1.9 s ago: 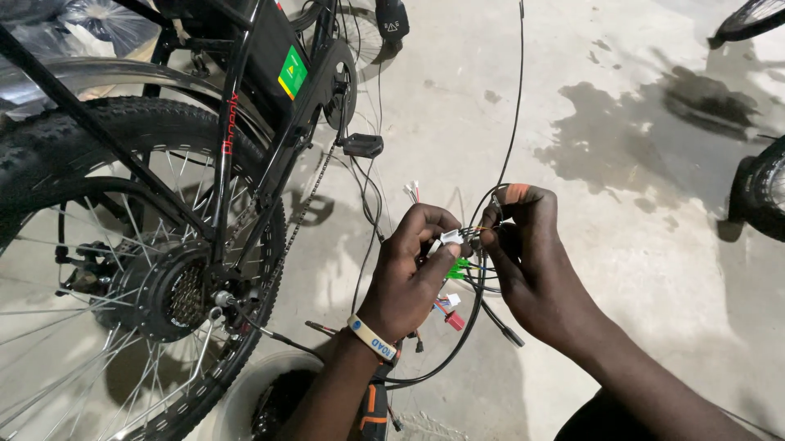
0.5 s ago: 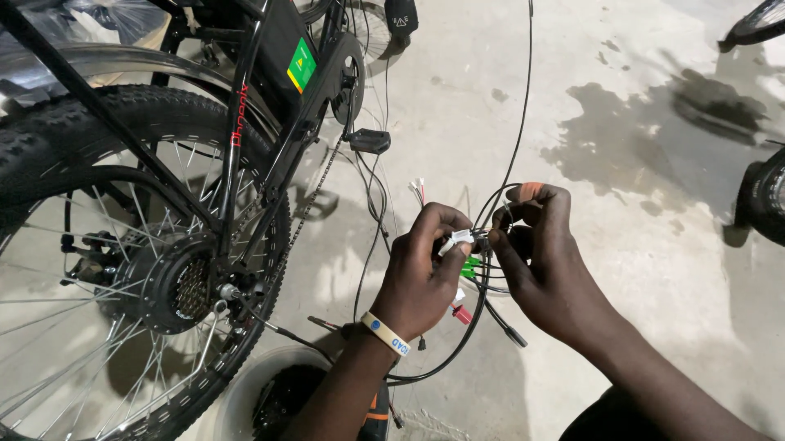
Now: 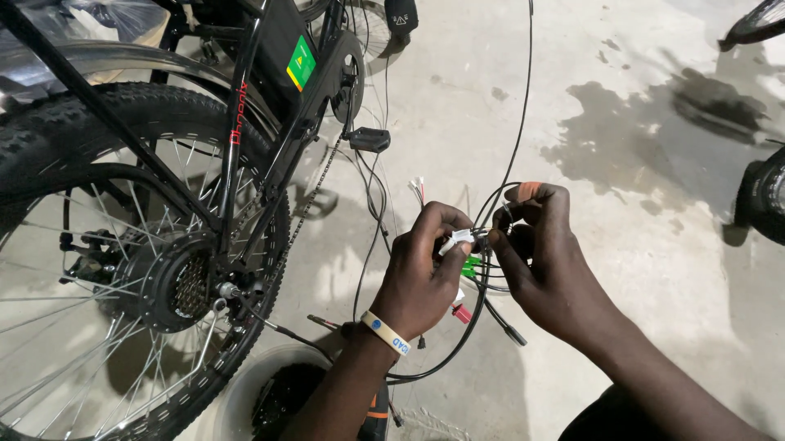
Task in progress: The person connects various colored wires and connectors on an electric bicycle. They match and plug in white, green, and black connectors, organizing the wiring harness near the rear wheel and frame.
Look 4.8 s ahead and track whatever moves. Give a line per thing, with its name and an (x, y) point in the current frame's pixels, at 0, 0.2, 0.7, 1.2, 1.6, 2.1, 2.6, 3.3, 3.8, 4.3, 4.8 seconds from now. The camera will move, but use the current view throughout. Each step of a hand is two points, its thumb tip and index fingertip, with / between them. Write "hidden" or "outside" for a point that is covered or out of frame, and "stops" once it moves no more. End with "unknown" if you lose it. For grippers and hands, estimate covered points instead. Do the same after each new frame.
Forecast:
wiring harness with colored connectors: (469, 257) (471, 260) (476, 266) (477, 273) (475, 273) (475, 267) (476, 271) (463, 259) stops
left hand: (460, 241)/(465, 227) (463, 243)/(468, 231) (465, 252)/(471, 236) (464, 258)/(471, 244) (462, 261)/(469, 244) (466, 254)/(470, 242) (468, 254)/(474, 242) (454, 249)/(457, 234) (454, 246)/(460, 235) (459, 253)/(459, 233) (457, 253)/(461, 231)
right hand: (502, 237)/(518, 202) (499, 239)/(516, 201) (499, 242)/(517, 208) (505, 257)/(513, 221) (492, 253)/(511, 219) (491, 247)/(524, 206) (486, 257)/(509, 229) (490, 246)/(512, 207) (515, 227)/(532, 186) (490, 245)/(487, 231) (500, 237)/(505, 208)

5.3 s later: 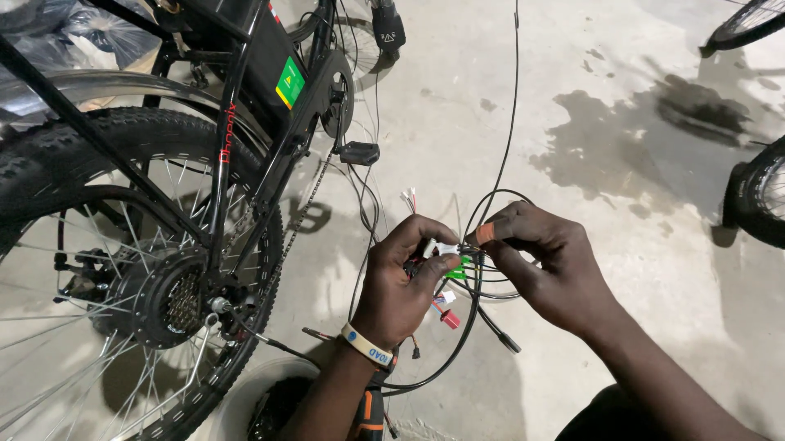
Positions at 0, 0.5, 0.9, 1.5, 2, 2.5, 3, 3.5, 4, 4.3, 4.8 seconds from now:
wiring harness with colored connectors: (457, 263) (457, 265) (460, 265) (460, 266) (459, 269) (450, 271) (448, 274) (453, 274) (456, 282) (458, 284) (460, 291)
left hand: (454, 262)/(453, 244) (452, 263)/(445, 248) (455, 263)/(450, 246) (456, 262)/(451, 242) (452, 269)/(450, 249) (444, 269)/(441, 238) (439, 271)/(449, 247) (442, 273)/(441, 244) (448, 283)/(445, 257) (446, 285)/(447, 261) (445, 290)/(452, 270)
right hand: (492, 250)/(473, 247) (487, 254)/(494, 229) (494, 249)/(498, 224) (503, 239)/(508, 205) (499, 243)/(509, 212) (490, 255)/(495, 236) (478, 253)/(488, 228) (481, 262)/(491, 235) (491, 273)/(491, 249) (487, 280)/(490, 257) (498, 293)/(493, 268)

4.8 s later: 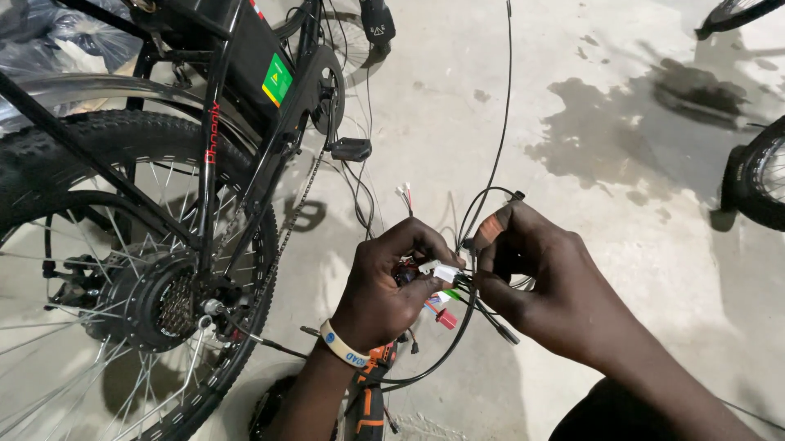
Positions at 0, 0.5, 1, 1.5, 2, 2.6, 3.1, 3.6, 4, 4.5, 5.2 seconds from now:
left hand: (437, 286)/(443, 265) (441, 292)/(446, 269) (439, 292)/(445, 272) (435, 292)/(437, 268) (427, 288)/(439, 268) (435, 292)/(442, 274) (440, 294)/(447, 282) (445, 300)/(447, 287) (437, 286)/(440, 272) (436, 296)/(445, 279) (427, 293)/(434, 276)
right hand: (490, 287)/(484, 262) (492, 295)/(484, 267) (490, 293)/(485, 258) (488, 289)/(497, 257) (486, 300)/(495, 254) (487, 297)/(490, 256) (490, 301)/(485, 260) (505, 308)/(493, 270) (490, 295)/(485, 256) (483, 307)/(483, 275) (476, 294)/(485, 264)

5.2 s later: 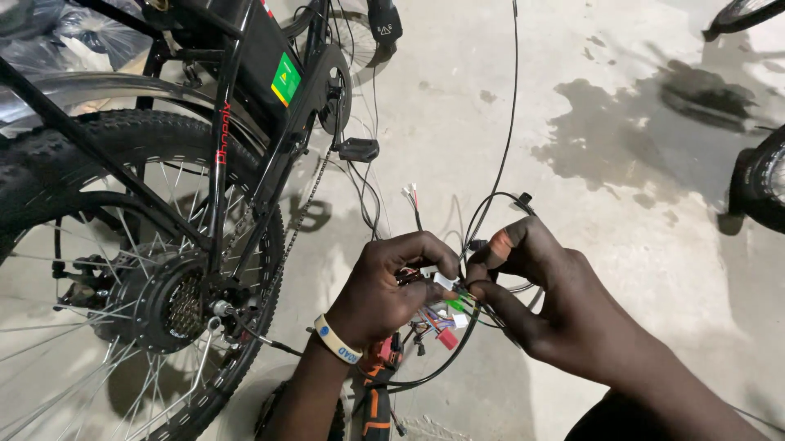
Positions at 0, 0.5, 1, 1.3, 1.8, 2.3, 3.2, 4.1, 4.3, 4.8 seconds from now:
wiring harness with colored connectors: (453, 298) (452, 306) (457, 313) (459, 307) (451, 286) (450, 276) (450, 292) (451, 282) (456, 285) (451, 291)
left hand: (436, 295)/(443, 278) (440, 305)/(442, 291) (444, 313)/(456, 294) (447, 306)/(454, 291) (445, 282)/(439, 267) (448, 265)/(446, 253) (452, 262)/(444, 249) (452, 275)/(437, 252) (459, 283)/(442, 256) (450, 285)/(441, 263)
right hand: (485, 297)/(495, 267) (478, 313)/(487, 285) (481, 325)/(488, 304) (480, 313)/(497, 288) (478, 295)/(472, 268) (481, 281)/(469, 271) (467, 274)/(469, 262) (488, 266)/(489, 257) (499, 272)/(481, 257) (498, 275)/(477, 266)

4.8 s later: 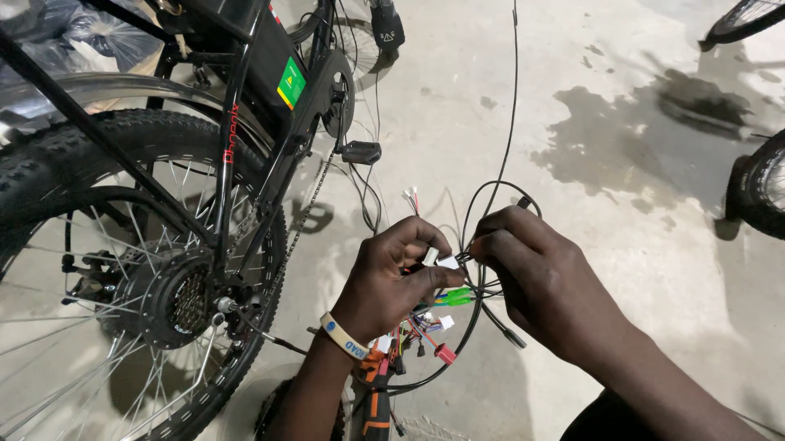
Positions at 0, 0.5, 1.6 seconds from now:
right hand: (501, 269)/(481, 259) (488, 293)/(479, 272) (510, 290)/(490, 277)

